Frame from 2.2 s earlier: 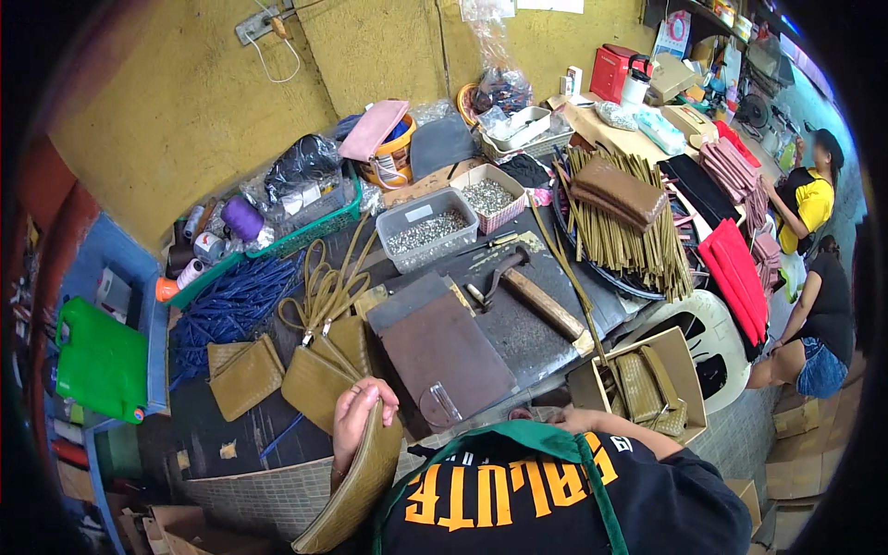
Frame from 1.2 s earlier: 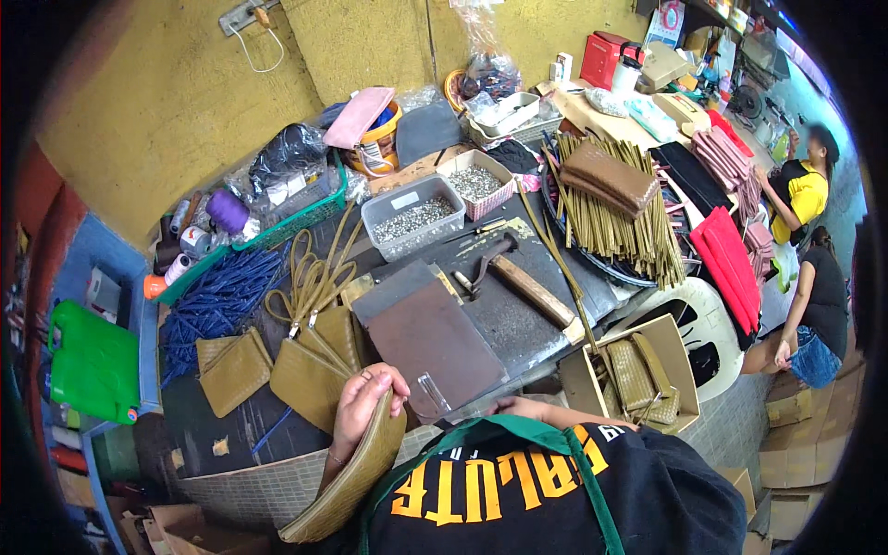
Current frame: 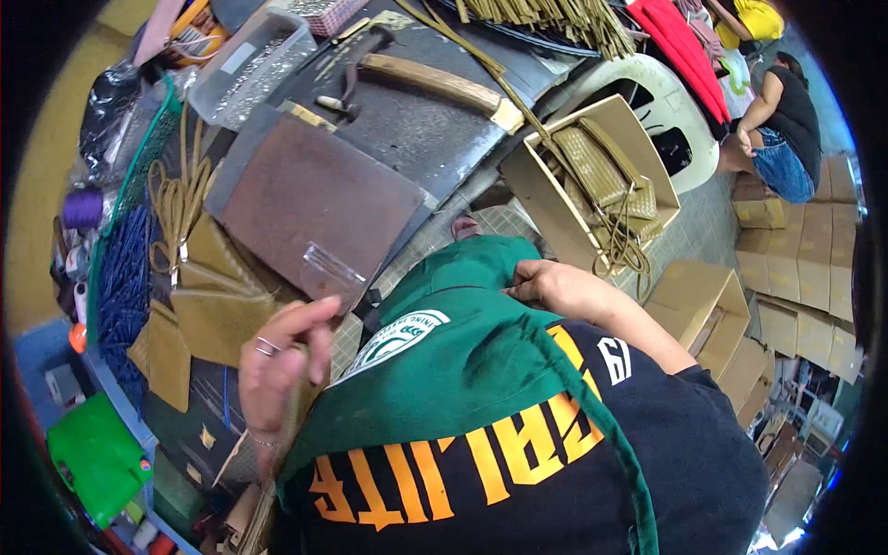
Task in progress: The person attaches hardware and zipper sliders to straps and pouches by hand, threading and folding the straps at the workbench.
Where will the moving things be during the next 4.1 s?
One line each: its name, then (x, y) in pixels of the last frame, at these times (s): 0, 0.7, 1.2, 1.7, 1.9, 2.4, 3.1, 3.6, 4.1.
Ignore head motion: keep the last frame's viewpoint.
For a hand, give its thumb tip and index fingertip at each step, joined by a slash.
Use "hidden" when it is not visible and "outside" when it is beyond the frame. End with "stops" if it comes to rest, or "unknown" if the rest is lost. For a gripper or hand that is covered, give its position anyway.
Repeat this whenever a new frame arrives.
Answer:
olive woven zip pouch: (271, 479) (318, 510) (344, 470) (320, 463) (311, 467) (335, 429) (330, 413) (334, 443) (279, 399)
olive wrist strap: (451, 35) (451, 35) (451, 35) (451, 35) (451, 35) (451, 35) (451, 35) (451, 35) (429, 25)
left hand: (302, 357)/(337, 313) (435, 454)/(497, 406) (462, 372)/(510, 349) (443, 352)/(492, 322) (406, 330)/(457, 289) (290, 239)/(404, 264) (326, 224)/(371, 221) (316, 270)/(350, 283) (214, 278)/(252, 282)
right hand: (523, 304)/(506, 294) (559, 287)/(539, 287) (477, 255)/(474, 241) (483, 254)/(471, 244) (483, 246)/(467, 235) (518, 230)/(491, 214) (327, 195)/(337, 202) (303, 246)/(310, 246) (471, 67)/(487, 60)

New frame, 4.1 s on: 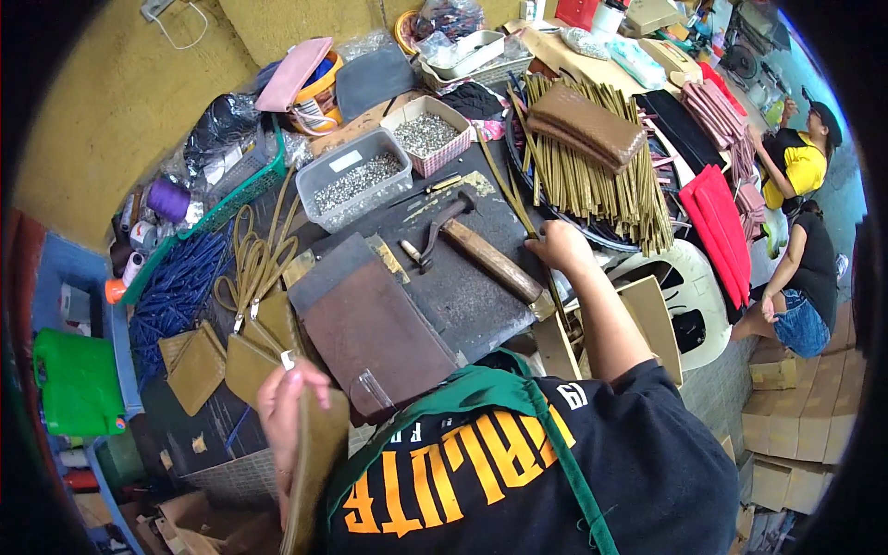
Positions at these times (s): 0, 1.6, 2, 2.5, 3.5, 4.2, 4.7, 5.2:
olive woven zip pouch: (315, 465) (321, 484) (321, 454) (333, 469) (329, 468) stops
olive wrist strap: (508, 191) (454, 225) (477, 345) (448, 360) (450, 351) (454, 346) (446, 363) (429, 306)
left hand: (295, 370)/(322, 384) (452, 385)/(444, 390) (368, 309)/(376, 289) (380, 327)/(387, 338) (365, 316)/(377, 335) (367, 318)/(391, 327) (360, 316)/(386, 321) (359, 330)/(368, 321)
right hand: (530, 245)/(545, 239) (445, 125)/(424, 128) (406, 298)/(406, 328) (372, 322)/(363, 300) (386, 317)/(391, 314) (454, 229)/(448, 219) (396, 340)/(395, 332) (436, 313)/(441, 304)

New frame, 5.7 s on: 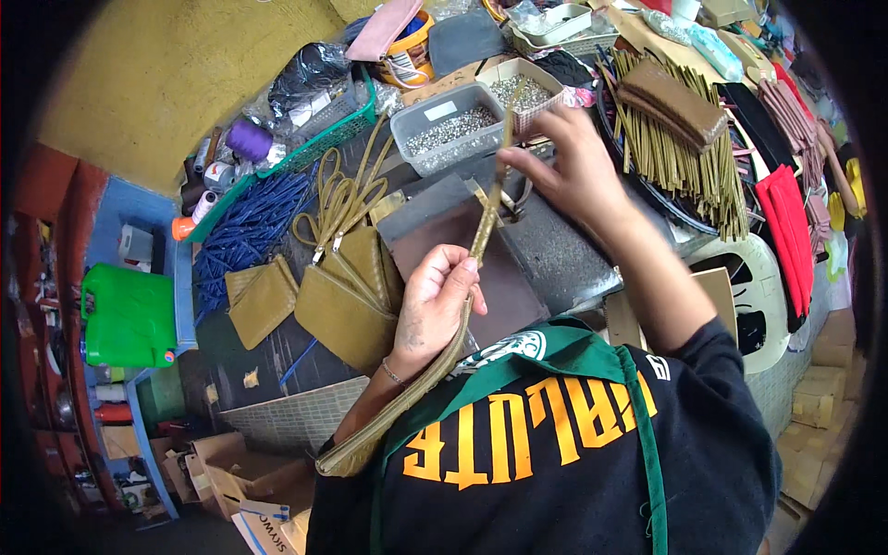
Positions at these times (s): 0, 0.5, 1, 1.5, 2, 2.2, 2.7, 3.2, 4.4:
olive woven zip pouch: (398, 407) (393, 410) (388, 401) (390, 407) (373, 420) (374, 423) (400, 416) (388, 445) (404, 404)
olive wrist strap: (497, 187) (561, 154) (597, 143) (614, 153) (616, 151) (614, 151) (656, 157) (622, 157) (526, 186)
left hand: (476, 262)/(481, 268) (506, 306)/(504, 309) (514, 316)/(514, 316) (519, 324)/(516, 325) (516, 320)/(513, 321) (514, 321)/(512, 320) (443, 294)/(439, 295) (481, 303)/(472, 303) (490, 296)/(495, 297)
right hand: (507, 167)/(527, 148) (571, 54)/(558, 57) (622, 12)/(607, 15) (652, 10)/(637, 10) outside/(644, 0) outside unknown

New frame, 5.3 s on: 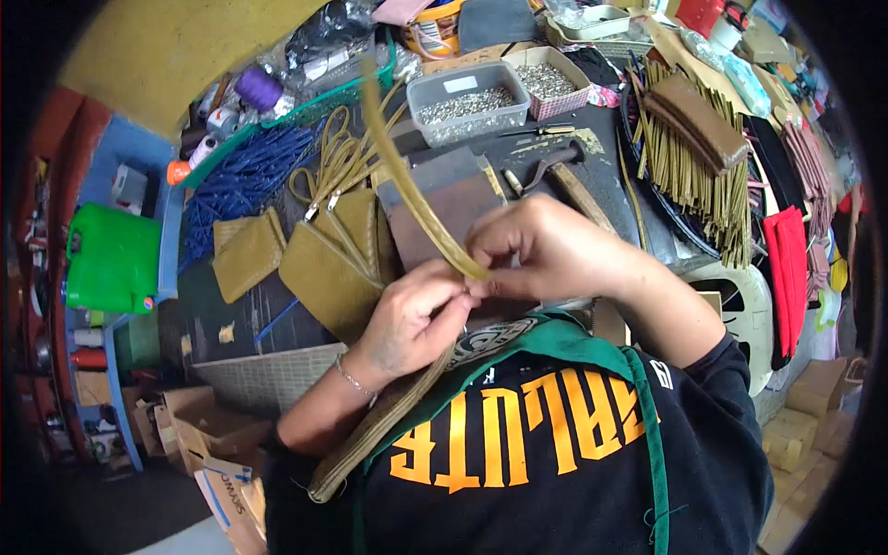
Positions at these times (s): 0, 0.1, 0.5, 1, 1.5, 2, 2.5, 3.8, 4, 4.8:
olive woven zip pouch: (382, 423) (390, 414) (385, 390) (389, 383) (376, 380) (371, 372) (384, 359) (388, 381) (387, 385) (378, 480)
olive wrist strap: (402, 180) (370, 184) (413, 164) (406, 156) (422, 161) (394, 155) (401, 150) (415, 156) (417, 158) (547, 196)
left hand: (466, 295)/(471, 291) (463, 287)/(469, 284) (446, 263)/(453, 256) (449, 261)/(453, 251) (436, 263)/(438, 260) (394, 253)/(409, 251) (411, 238)/(418, 229) (453, 255)/(450, 245) (459, 262)/(455, 255) (517, 369)/(501, 360)
right hand: (487, 284)/(487, 272) (481, 278)/(476, 267) (459, 213)/(455, 218) (449, 212)/(443, 220) (431, 232)/(429, 239) (552, 83)/(559, 83) (546, 101)/(550, 95) (462, 241)/(465, 227) (465, 244)/(471, 218) (437, 114)/(430, 98)

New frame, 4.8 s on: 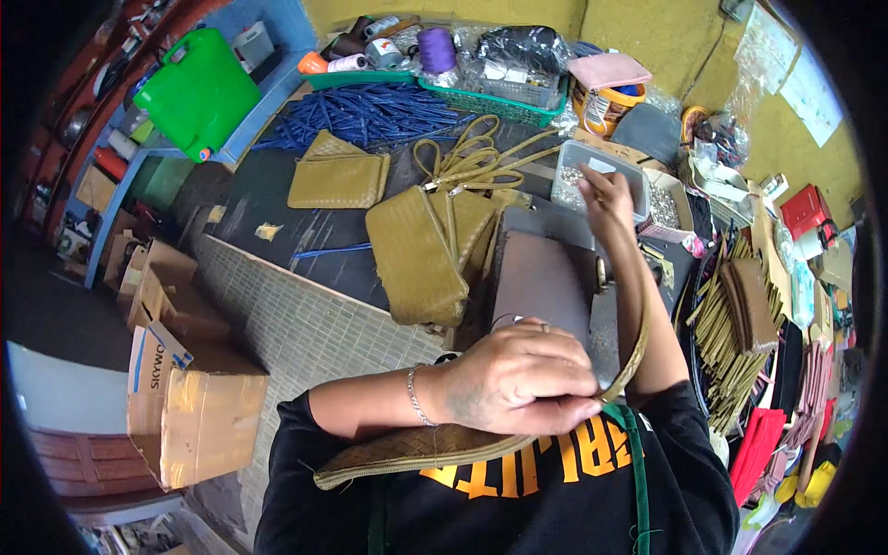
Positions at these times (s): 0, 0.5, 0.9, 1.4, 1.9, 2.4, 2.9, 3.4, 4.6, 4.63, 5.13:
olive woven zip pouch: (416, 450) (427, 399) (429, 390) (414, 396) (417, 397) (419, 393) (419, 389) (419, 383) (399, 374) (400, 373) (409, 381)
olive wrist strap: (644, 298) (708, 304) (715, 369) (697, 386) (691, 403) (687, 392) (711, 344) (691, 368) (665, 306) (666, 308) (687, 350)
left hand: (591, 404)/(586, 392) (547, 341)/(550, 327) (543, 339)/(548, 325) (532, 344)/(538, 327) (530, 346)/(538, 322) (531, 347)/(541, 327) (536, 334)/(544, 315) (539, 350)/(538, 334) (527, 344)/(535, 331) (528, 344)/(536, 330) (539, 342)/(547, 328)
right hand: (582, 184)/(585, 168) (581, 299)/(574, 284) (580, 331)/(588, 314) (571, 343)/(576, 327) (567, 347)/(568, 335) (563, 345)/(568, 322) (552, 333)/(560, 317) (549, 344)/(552, 331) (592, 204)/(590, 202) (594, 202)/(592, 200) (608, 187)/(606, 180)

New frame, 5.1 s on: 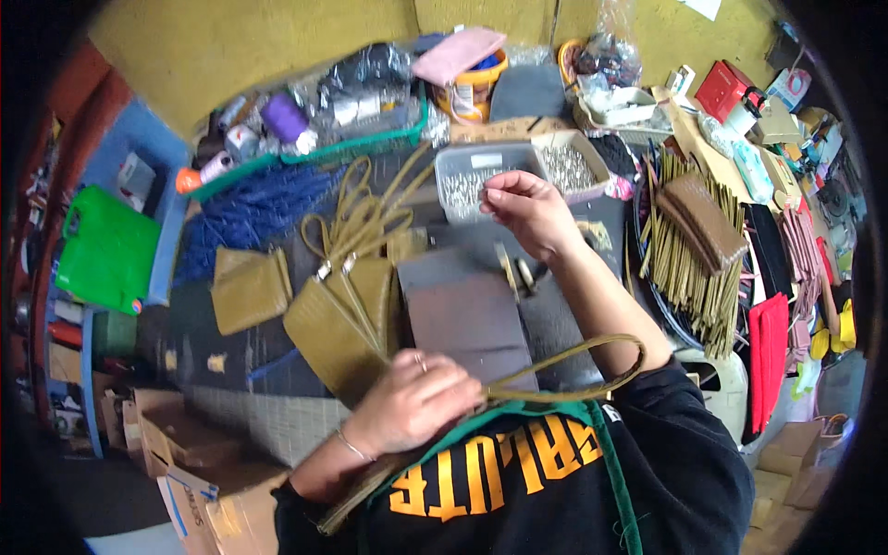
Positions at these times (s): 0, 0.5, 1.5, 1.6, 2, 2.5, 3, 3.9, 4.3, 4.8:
olive woven zip pouch: (364, 488) (373, 486) (371, 475) (371, 474) (373, 462) (372, 477) (366, 477) (377, 460) (396, 450) (354, 329)
olive wrist strap: (640, 348) (654, 443) (656, 461) (656, 461) (663, 321) (631, 259) (614, 249) (537, 203) (508, 282) (357, 178)
small metal rivet cap: (484, 198) (522, 384) hidden hidden hidden hidden hidden hidden hidden hidden
left hand: (473, 403)/(474, 388) (487, 409)/(507, 400) (470, 416)/(481, 410) (471, 416)/(481, 410) (468, 394)/(465, 379) (480, 390)/(471, 349) (479, 382)/(464, 354) (467, 365)/(460, 364) (428, 354)/(422, 355) (277, 253)/(260, 242)
right hand: (496, 192)/(491, 185) (528, 383)/(521, 375) (507, 414)/(498, 408) (508, 414)/(498, 408) (481, 386)/(479, 373) (466, 370)/(464, 354) (467, 367)/(467, 358) (472, 350)/(463, 347) (479, 365)/(470, 323) (524, 381)/(513, 356)

